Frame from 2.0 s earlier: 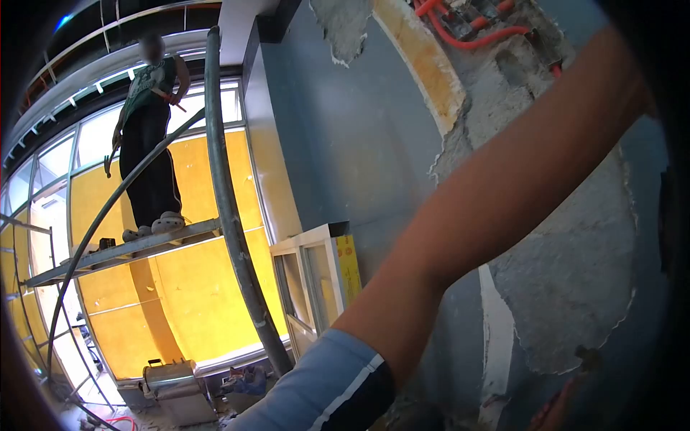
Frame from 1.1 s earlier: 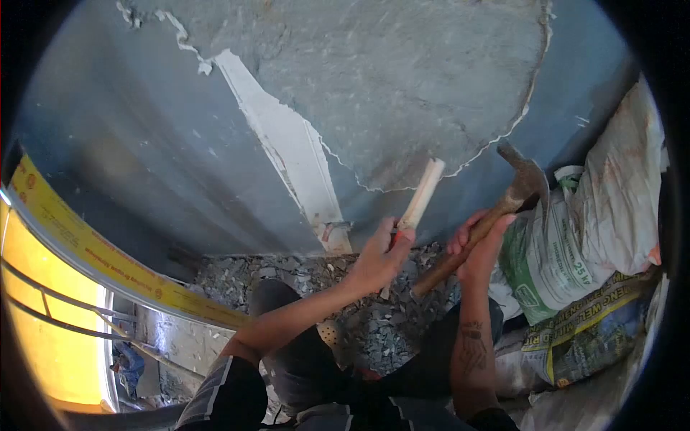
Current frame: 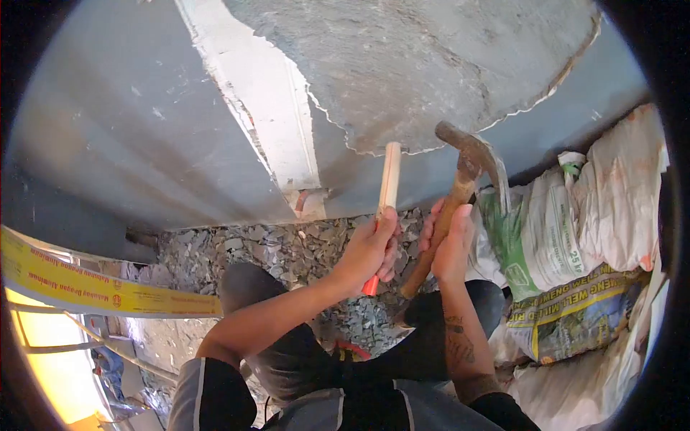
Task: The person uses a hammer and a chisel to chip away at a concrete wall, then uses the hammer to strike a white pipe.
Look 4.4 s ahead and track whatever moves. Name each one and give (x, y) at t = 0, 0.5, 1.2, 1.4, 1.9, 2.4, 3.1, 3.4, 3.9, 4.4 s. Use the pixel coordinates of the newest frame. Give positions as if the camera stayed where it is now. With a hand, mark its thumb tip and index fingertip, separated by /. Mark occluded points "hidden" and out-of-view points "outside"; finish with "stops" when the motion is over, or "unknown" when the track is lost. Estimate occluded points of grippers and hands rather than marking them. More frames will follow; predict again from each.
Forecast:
claw hammer with wooden handle: (460, 192) (421, 199) (432, 194) (471, 186) (508, 199) (484, 192) (498, 190) (438, 186) (437, 194) (466, 196)
left hand: (391, 207)/(398, 234) (385, 200)/(390, 226) (390, 195)/(390, 222) (389, 194)/(390, 221) (393, 193)/(393, 221) (397, 190)/(396, 221) (394, 189)/(396, 219) (396, 189)/(400, 219) (395, 187)/(398, 216) (391, 186)/(396, 215)
right hand: (471, 200)/(435, 212) (437, 198)/(403, 223) (455, 190)/(419, 214) (480, 187)/(441, 209) (508, 192)/(469, 200) (494, 189)/(456, 207) (504, 182)/(467, 211) (454, 172)/(432, 219) (463, 178)/(434, 221) (491, 183)/(455, 219)

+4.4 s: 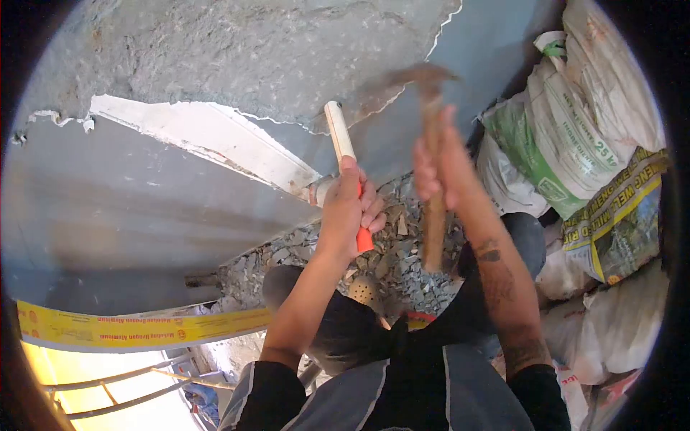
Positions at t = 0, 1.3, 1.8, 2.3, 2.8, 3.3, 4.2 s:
claw hammer with wooden handle: (431, 127) (482, 92) (517, 94) (498, 165) (488, 134) (481, 129) (568, 73)
white and orange pipe chisel holder: (349, 170) (358, 209) (386, 175) (370, 165) (366, 162) (365, 162) (386, 76)
left hand: (343, 154)/(365, 178) (370, 207)/(374, 223) (397, 183)/(395, 191) (374, 169)/(377, 183) (371, 170)/(373, 183) (372, 172)/(373, 184) (381, 91)/(378, 108)
right hand: (452, 102)/(431, 156) (477, 89)/(468, 115) (504, 100)/(501, 81) (487, 112)/(482, 115) (474, 121)/(471, 122) (474, 121)/(464, 119) (551, 95)/(530, 90)

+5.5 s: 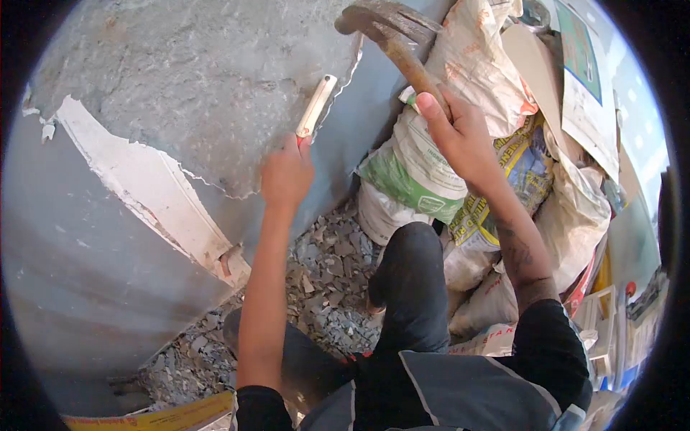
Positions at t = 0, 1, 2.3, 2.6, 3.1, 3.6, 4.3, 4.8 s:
claw hammer with wooden handle: (412, 69) (421, 53) (415, 68) (382, 71) (415, 64) (447, 62) (441, 59) (412, 57)
white and orange pipe chisel holder: (306, 127) (310, 129) (309, 130) (310, 130) (309, 130) (314, 131) (319, 109) (329, 102)
left hand: (306, 137)/(294, 146) (312, 140)/(296, 146) (311, 139)/(296, 149) (311, 140)/(297, 148) (310, 140)/(296, 151) (313, 133)/(310, 151) (320, 117)/(307, 130) (332, 112)/(314, 124)
right hand: (417, 98)/(435, 118) (388, 76)/(405, 88) (386, 93)/(400, 94) (390, 111)/(410, 113) (391, 103)/(412, 114) (420, 89)/(436, 104) (437, 86)/(445, 94) (411, 76)/(424, 81)

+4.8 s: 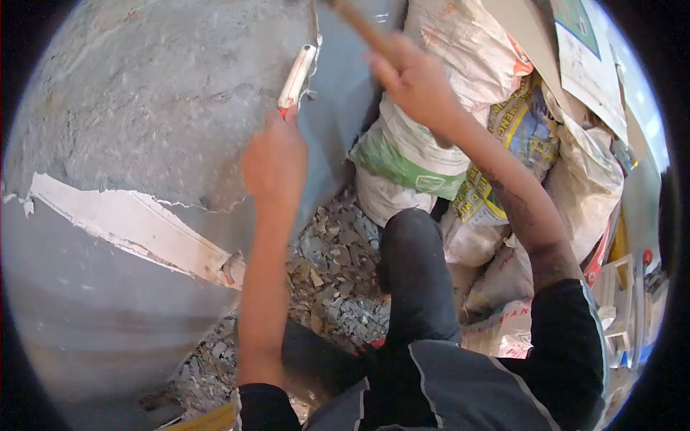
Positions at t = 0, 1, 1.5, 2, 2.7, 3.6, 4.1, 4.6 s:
claw hammer with wooden handle: (367, 30) (453, 60) (392, 68) (372, 63) (430, 53) (438, 26) (371, 123) (382, 61)
white and orange pipe chisel holder: (288, 99) (275, 107) (274, 106) (283, 102) (280, 96) (284, 103) (270, 120) (273, 118)
left hand: (292, 110)/(278, 125) (275, 113)/(260, 127) (272, 115)/(258, 128) (279, 109)/(262, 123) (279, 104)/(257, 116) (284, 120)/(261, 131) (270, 135)/(256, 147) (271, 128)/(260, 140)
right hand: (367, 53)/(388, 55) (434, 65)/(421, 100) (405, 82)/(404, 109) (384, 67)/(392, 85) (409, 76)/(402, 95) (440, 30)/(419, 61) (387, 132)/(398, 147) (383, 77)/(385, 90)

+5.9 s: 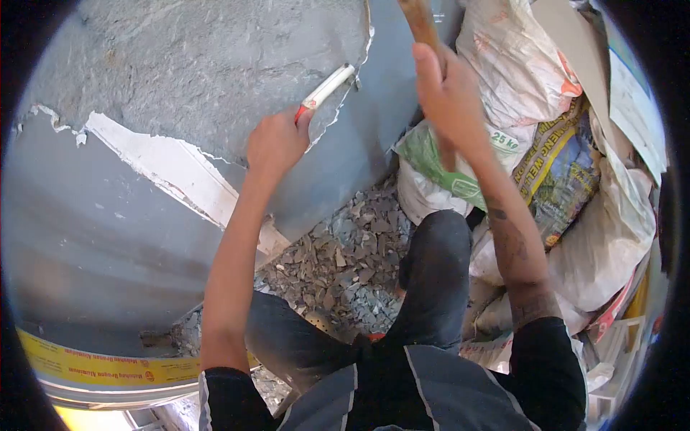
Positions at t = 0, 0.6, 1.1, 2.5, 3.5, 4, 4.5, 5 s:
claw hammer with wooden handle: (423, 30) (399, 81) (401, 71) (419, 79) (415, 78) (460, 70) (445, 60) (463, 61)
right hand: (405, 61)/(417, 81) (410, 69)/(423, 79) (402, 86)/(418, 96) (424, 100)/(426, 133) (419, 87)/(429, 110) (437, 42)/(440, 74) (427, 57)/(440, 94) (431, 30)/(433, 67)

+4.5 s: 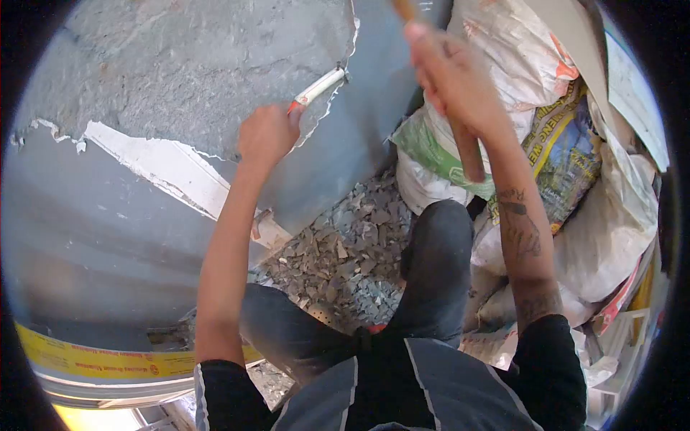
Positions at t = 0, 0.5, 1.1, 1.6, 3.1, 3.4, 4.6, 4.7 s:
claw hammer with wooden handle: (423, 45) (440, 44) (433, 60) (398, 70) (373, 77) (391, 83) (404, 123) (384, 123)
white and orange pipe chisel holder: (304, 99) (303, 99) (302, 98) (302, 98) (300, 101) (316, 136) (327, 125) (332, 123)
left hand: (301, 106)/(287, 114) (300, 106)/(282, 119) (298, 106)/(281, 119) (296, 106)/(279, 117) (296, 110)/(282, 117) (316, 150)/(305, 146) (326, 145)/(311, 137) (331, 145)/(316, 134)
right hand: (403, 44)/(421, 80) (404, 16)/(411, 53) (420, 28)/(417, 48) (389, 56)/(415, 63) (371, 84)/(398, 114) (393, 90)/(407, 129) (412, 123)/(387, 152) (393, 124)/(381, 159)

